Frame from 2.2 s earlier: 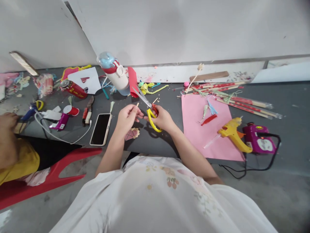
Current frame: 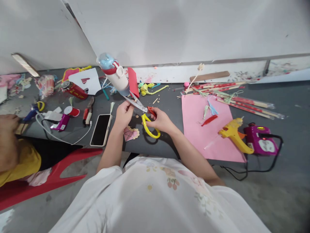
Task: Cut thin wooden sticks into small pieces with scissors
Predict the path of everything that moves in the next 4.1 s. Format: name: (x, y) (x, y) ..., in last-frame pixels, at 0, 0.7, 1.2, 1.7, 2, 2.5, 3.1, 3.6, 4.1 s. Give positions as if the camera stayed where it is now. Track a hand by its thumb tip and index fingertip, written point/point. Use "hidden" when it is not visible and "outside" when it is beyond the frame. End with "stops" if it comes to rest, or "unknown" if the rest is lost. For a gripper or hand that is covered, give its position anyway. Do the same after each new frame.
left hand: (134, 103)/(138, 104) (134, 105)/(137, 106) (134, 105)/(137, 107) (134, 105)/(137, 109) (135, 105)/(137, 111) (135, 106)/(136, 114) (136, 108)/(137, 114) (133, 106)/(135, 109) (136, 106)/(138, 110)

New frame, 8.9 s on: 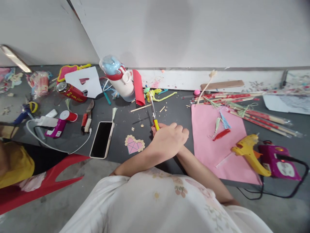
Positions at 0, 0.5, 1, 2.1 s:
scissors with yellow and red handles: (155, 118) (155, 118) (151, 121) (153, 130)
thin wooden stick: (140, 108) (141, 108) (135, 114) (134, 131)
left hand: (177, 129)/(178, 130) (185, 133)/(183, 135) (170, 141)/(173, 138) (137, 129)/(140, 131)
right hand: (164, 127)/(162, 127) (153, 133)/(152, 132) (152, 136)/(151, 131) (152, 140)/(153, 129)

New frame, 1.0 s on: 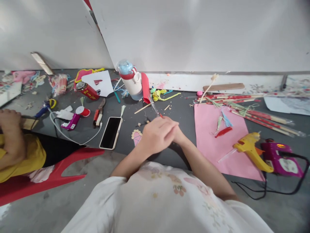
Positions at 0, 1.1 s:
scissors with yellow and red handles: (157, 113) (159, 123)
thin wooden stick: (143, 108) (142, 121)
left hand: (174, 128)/(177, 126) (145, 119)/(147, 122)

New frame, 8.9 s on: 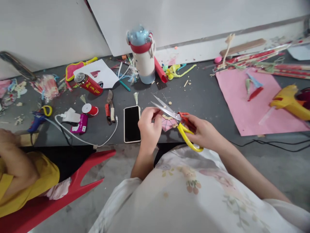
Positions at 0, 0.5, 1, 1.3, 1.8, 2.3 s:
scissors with yellow and red handles: (179, 120) (183, 116) (188, 113) (187, 114) (187, 116) (196, 106)
thin wooden stick: hidden hidden hidden hidden (167, 103) (174, 98)
left hand: (162, 112)/(162, 112) (167, 107)/(166, 110) (171, 105)/(170, 109) (171, 106)/(169, 108) (173, 100)/(172, 104) (159, 114)/(160, 115)
right hand: (181, 132)/(184, 126) (182, 128)/(184, 113) (186, 127)/(188, 111) (186, 127)/(187, 114) (188, 124)/(186, 120) (195, 115)/(194, 114)

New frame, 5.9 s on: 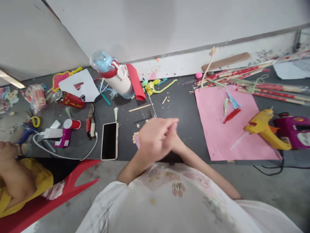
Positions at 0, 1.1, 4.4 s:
scissors with yellow and red handles: (155, 115) (164, 139) (158, 116)
left hand: (172, 127)/(176, 122) (145, 134)/(149, 132) (169, 133)/(175, 127)
right hand: (159, 132)/(158, 133) (163, 155)/(172, 144) (158, 131)/(161, 134)

